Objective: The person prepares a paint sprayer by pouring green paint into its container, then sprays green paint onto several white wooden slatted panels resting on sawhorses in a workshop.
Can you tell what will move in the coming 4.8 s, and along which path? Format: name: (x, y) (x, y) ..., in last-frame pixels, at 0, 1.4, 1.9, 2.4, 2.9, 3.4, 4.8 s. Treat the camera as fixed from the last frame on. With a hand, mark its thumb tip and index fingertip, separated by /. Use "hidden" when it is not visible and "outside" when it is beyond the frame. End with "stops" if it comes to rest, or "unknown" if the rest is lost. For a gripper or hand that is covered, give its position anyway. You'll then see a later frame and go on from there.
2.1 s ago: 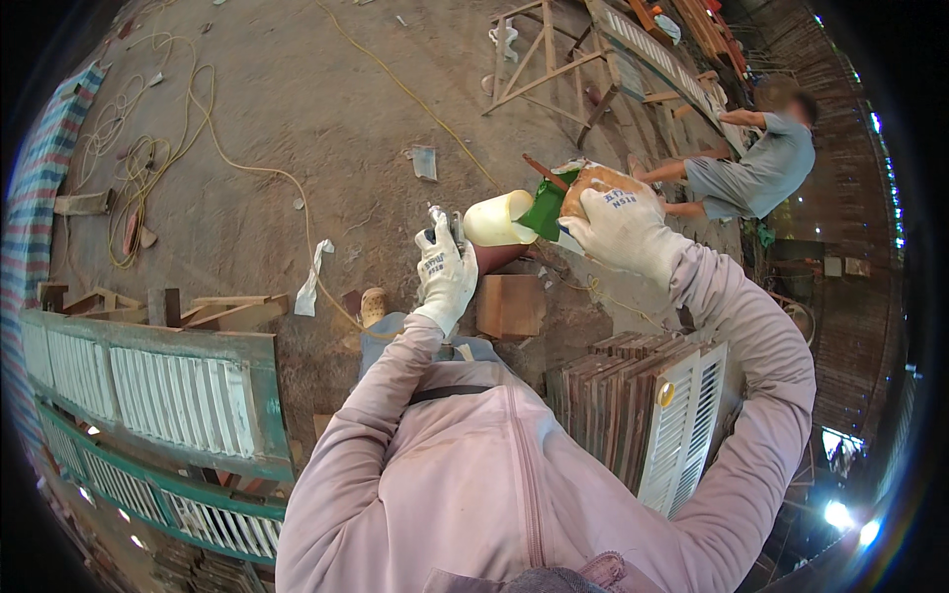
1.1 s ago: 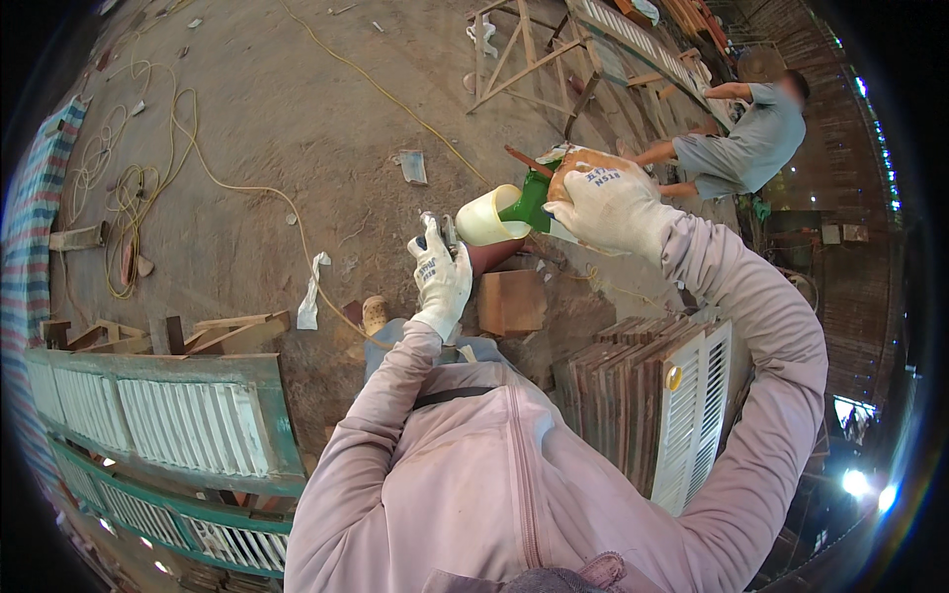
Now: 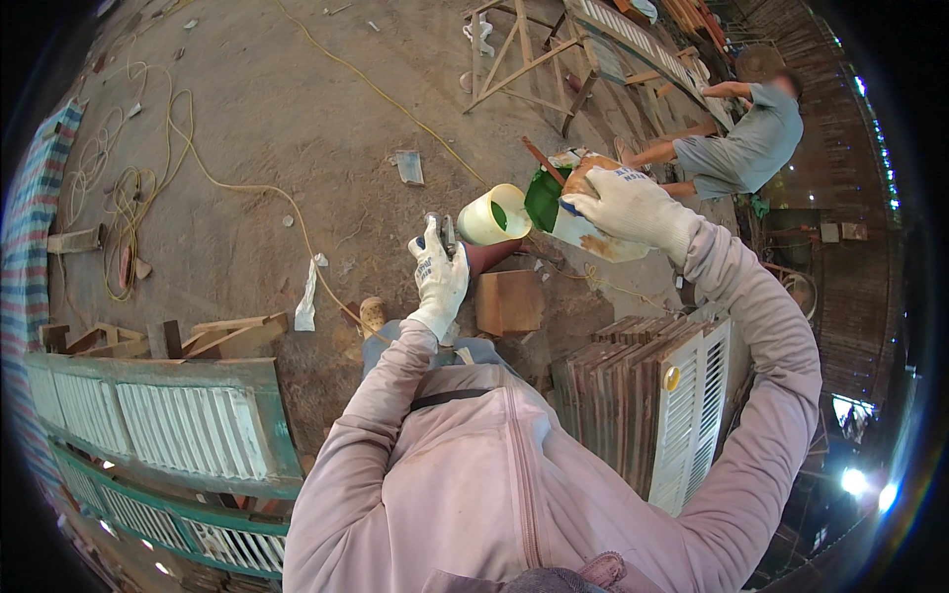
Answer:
paint spray gun with plastic cup: (467, 224) (535, 264) (531, 307) (467, 298) (474, 282) (494, 293) (463, 209)
cut-open plastic jug of green paint: (587, 206) (614, 312) (588, 382) (530, 403) (536, 398) (621, 386) hidden
round yellowish spray cup lid: (672, 378) (672, 378) (672, 378) (672, 378) (672, 378) (672, 378) (526, 183)
left hand: (457, 246)/(433, 219) (515, 281)/(512, 248) (520, 309)/(521, 284) (473, 292)/(463, 283) (479, 287)/(469, 277) (499, 293)/(490, 283) (452, 239)/(428, 203)
right hand: (594, 223)/(580, 204) (624, 305)/(624, 307) (596, 396)/(594, 398) (528, 413)/(532, 411) (539, 409)/(539, 410) (606, 396)/(632, 397) (527, 222)/(519, 144)

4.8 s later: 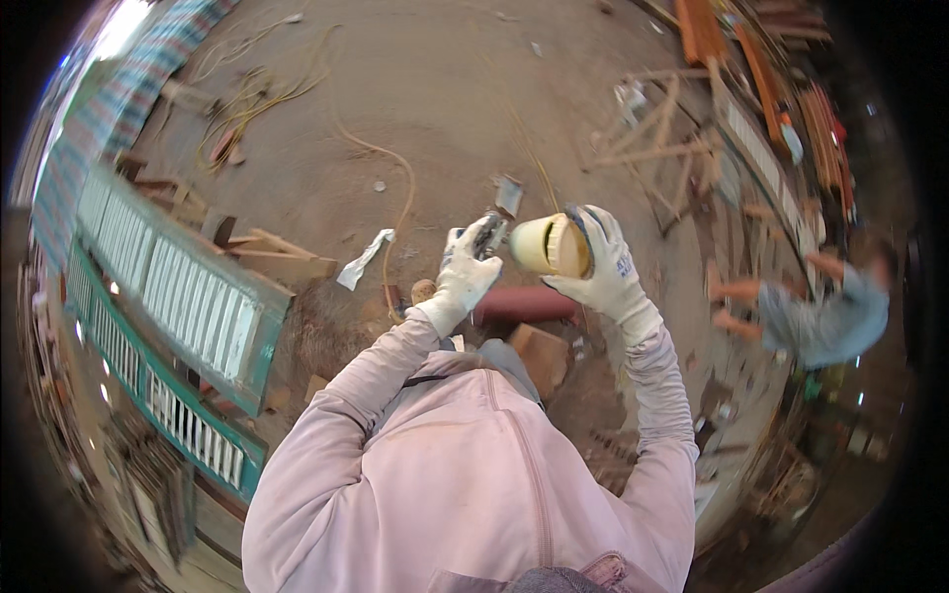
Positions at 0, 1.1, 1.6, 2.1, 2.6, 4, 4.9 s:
paint spray gun with plastic cup: (516, 242) (458, 72) (360, 62) (252, 68) (210, 61) (170, 66) (172, 68)
round yellowish spray cup lid: (571, 246) (483, 22) (353, 7) (228, 26) (188, 26) (152, 42) (154, 39)
left hand: (492, 261)/(490, 221) (458, 95)/(439, 70) (367, 77)/(338, 75) (251, 83)/(235, 84) (217, 65)/(202, 72) (178, 69)/(165, 85) (179, 74)/(165, 89)
right hand: (554, 280)/(579, 209) (513, 55)/(474, 45) (361, 29)/(331, 13) (248, 38)/(217, 38) (194, 41)/(180, 36) (171, 32)/(139, 58) (173, 29)/(150, 54)

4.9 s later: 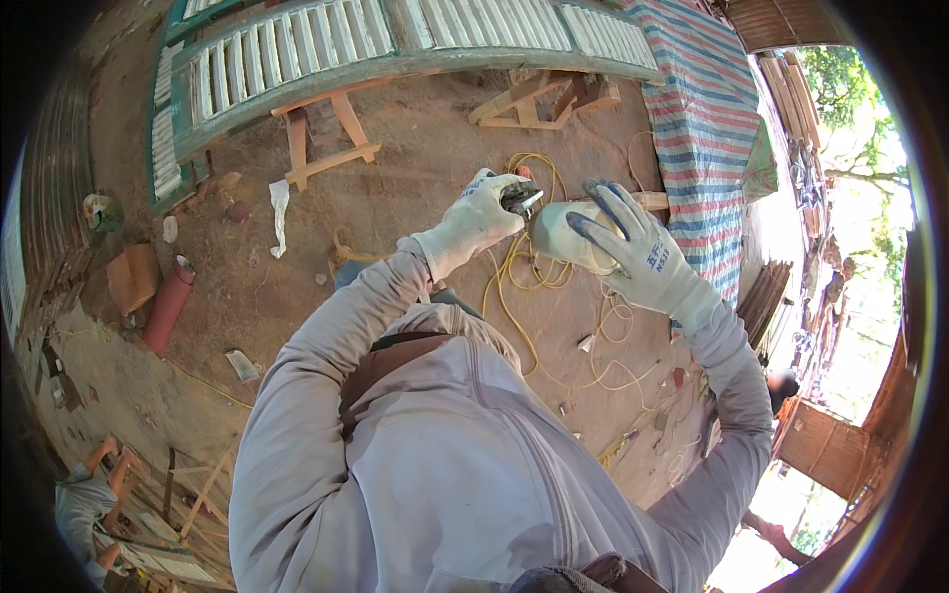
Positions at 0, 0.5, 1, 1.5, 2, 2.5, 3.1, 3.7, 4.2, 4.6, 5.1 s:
paint spray gun with plastic cup: (544, 219) (541, 215) (537, 222) (539, 238) (542, 249) (532, 220) (517, 203) (518, 185) (547, 117) (575, 135) (554, 143)
round yellowish spray cup lid: (608, 239) (611, 237) (605, 242) (598, 253) (600, 271) (578, 231) (570, 188) (575, 142) (592, 58) (622, 85) (600, 98)
left hand: (514, 219)/(526, 187) (513, 219)/(518, 186) (509, 229)/(514, 193) (520, 252)/(523, 219) (519, 256)/(528, 222) (509, 235)/(513, 198) (504, 170)/(504, 178) (501, 148)/(506, 182) (526, 65)/(538, 107) (530, 99)/(573, 125) (512, 123)/(540, 135)
right hand: (597, 271)/(581, 213) (607, 256)/(589, 202) (608, 275)/(580, 221) (578, 291)/(577, 228) (581, 299)/(571, 251) (567, 282)/(558, 220) (558, 219)/(557, 168) (584, 135)/(597, 109) (648, 185)/(644, 177) (576, 170)/(594, 160) (557, 181)/(568, 183)

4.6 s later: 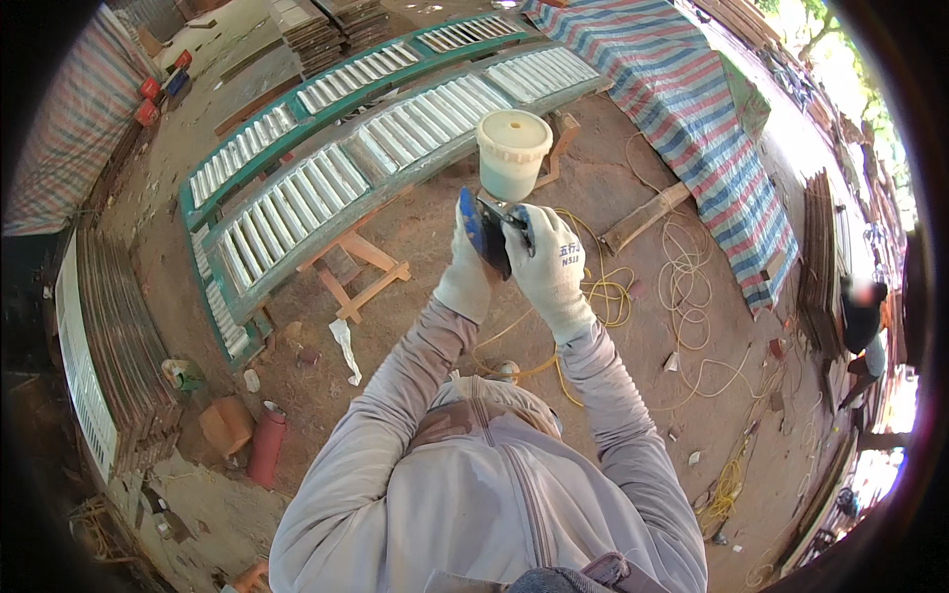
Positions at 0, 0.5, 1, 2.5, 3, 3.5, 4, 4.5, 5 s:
paint spray gun with plastic cup: (503, 199) (494, 213) (484, 228) (403, 252) (384, 179) (399, 160) (379, 200) (385, 208) (343, 229)
round yellowish spray cup lid: (515, 133) (509, 155) (492, 162) (419, 197) (393, 123) (391, 116) (384, 143) (398, 142) (351, 162)
left hand: (458, 190)/(507, 188) (457, 215)/(488, 211) (443, 218)/(483, 216) (377, 266)/(397, 264) (354, 280)/(350, 272) (395, 279)/(386, 276) (342, 324)/(334, 313) (323, 343)/(318, 330) (335, 349)/(331, 338)
right hand: (509, 230)/(520, 212) (508, 244)/(515, 241) (493, 263)/(507, 242) (394, 296)/(407, 255) (386, 217)/(380, 191) (399, 187)/(392, 173) (371, 228)/(376, 213) (370, 239)/(381, 214) (334, 258)/(342, 233)

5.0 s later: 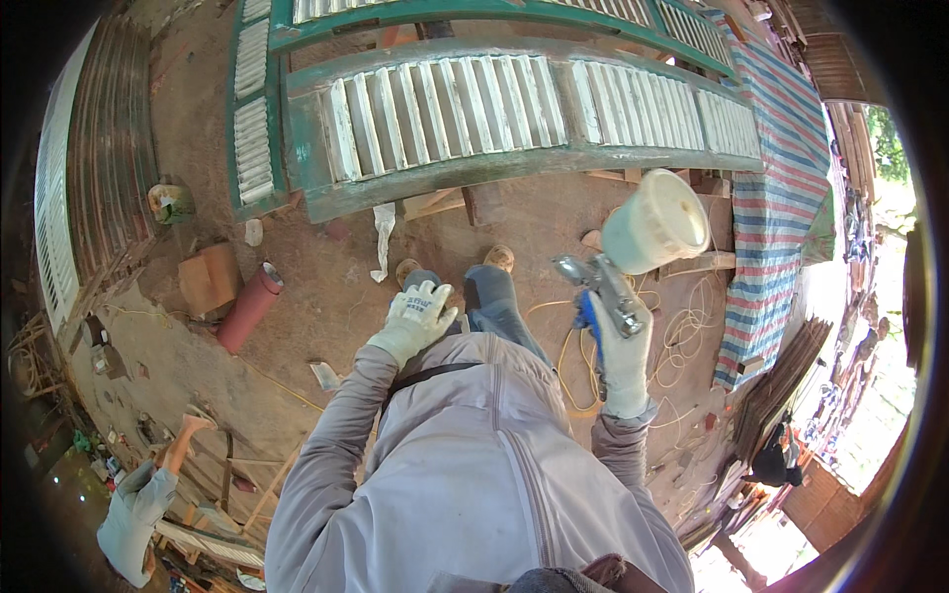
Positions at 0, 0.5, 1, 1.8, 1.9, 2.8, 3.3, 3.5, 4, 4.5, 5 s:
paint spray gun with plastic cup: (614, 267) (642, 279) (491, 268) (636, 283) (636, 286) (607, 300) (461, 260) (535, 254) (678, 273) (645, 284) (715, 280)
round yellowish spray cup lid: (675, 212) (709, 235) (552, 185) (711, 248) (713, 255) (690, 257) (516, 168) (592, 177) (739, 241) (707, 239) (770, 255)
left hand: (453, 313)/(445, 291) (417, 305)/(407, 282) (386, 312)/(378, 291) (385, 307)/(378, 286) (383, 309)/(376, 287) (382, 316)/(375, 296) (376, 319)/(368, 300) (376, 318)/(367, 301) (397, 304)/(389, 285) (419, 303)/(410, 283) (437, 296)/(427, 276)
right hand: (590, 296)/(601, 259) (612, 298)/(629, 266) (467, 317)/(476, 270) (600, 299)/(622, 268) (602, 302)/(625, 272) (571, 323)/(595, 288) (448, 311)/(455, 265) (506, 285)/(515, 247) (646, 283)/(661, 258) (624, 311)/(632, 277) (690, 288)/(704, 267)

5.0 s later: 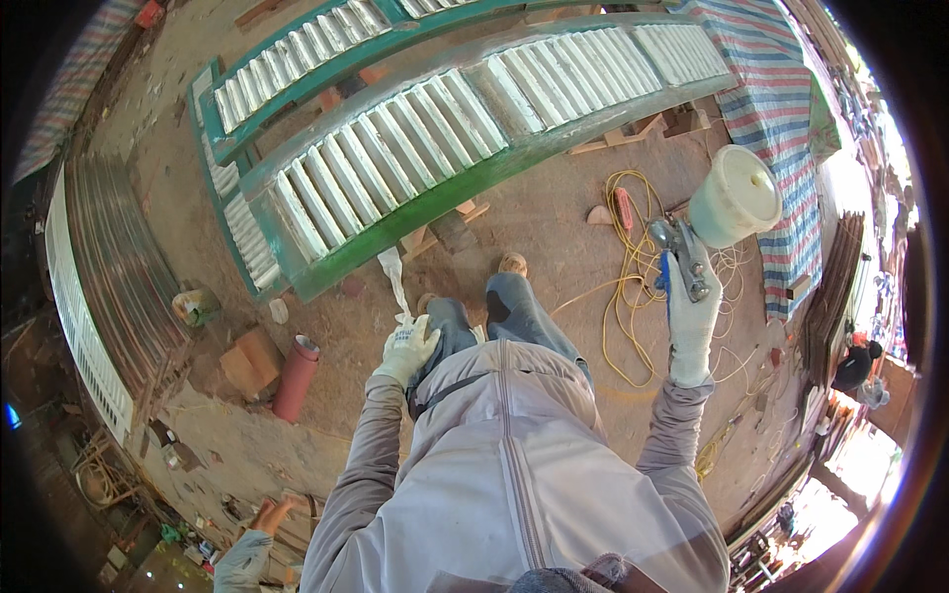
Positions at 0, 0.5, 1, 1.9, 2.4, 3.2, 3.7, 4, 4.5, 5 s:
paint spray gun with plastic cup: (694, 239) (625, 236) (704, 214) (710, 194) (714, 202) (701, 211) (714, 185) (736, 200) (713, 190) (761, 170)
round yellowish spray cup lid: (749, 187) (659, 157) (751, 162) (747, 146) (743, 152) (727, 157) (751, 142) (779, 166) (747, 146) (791, 141)
left hand: (438, 333)/(426, 315) (436, 324)/(426, 309) (449, 321)/(436, 306) (464, 305)/(450, 290) (493, 292)/(477, 277) (500, 285)/(487, 269) (486, 266)/(475, 253) (478, 264)/(468, 252) (475, 257)/(467, 253) (483, 256)/(470, 253)
right hand: (667, 258)/(678, 228) (605, 265)/(606, 228) (683, 230)/(689, 204) (691, 208)/(696, 181) (698, 219)/(700, 192) (687, 231)/(688, 206) (698, 201)/(699, 175) (713, 208)/(721, 186) (701, 208)/(700, 184) (744, 179)/(749, 161)

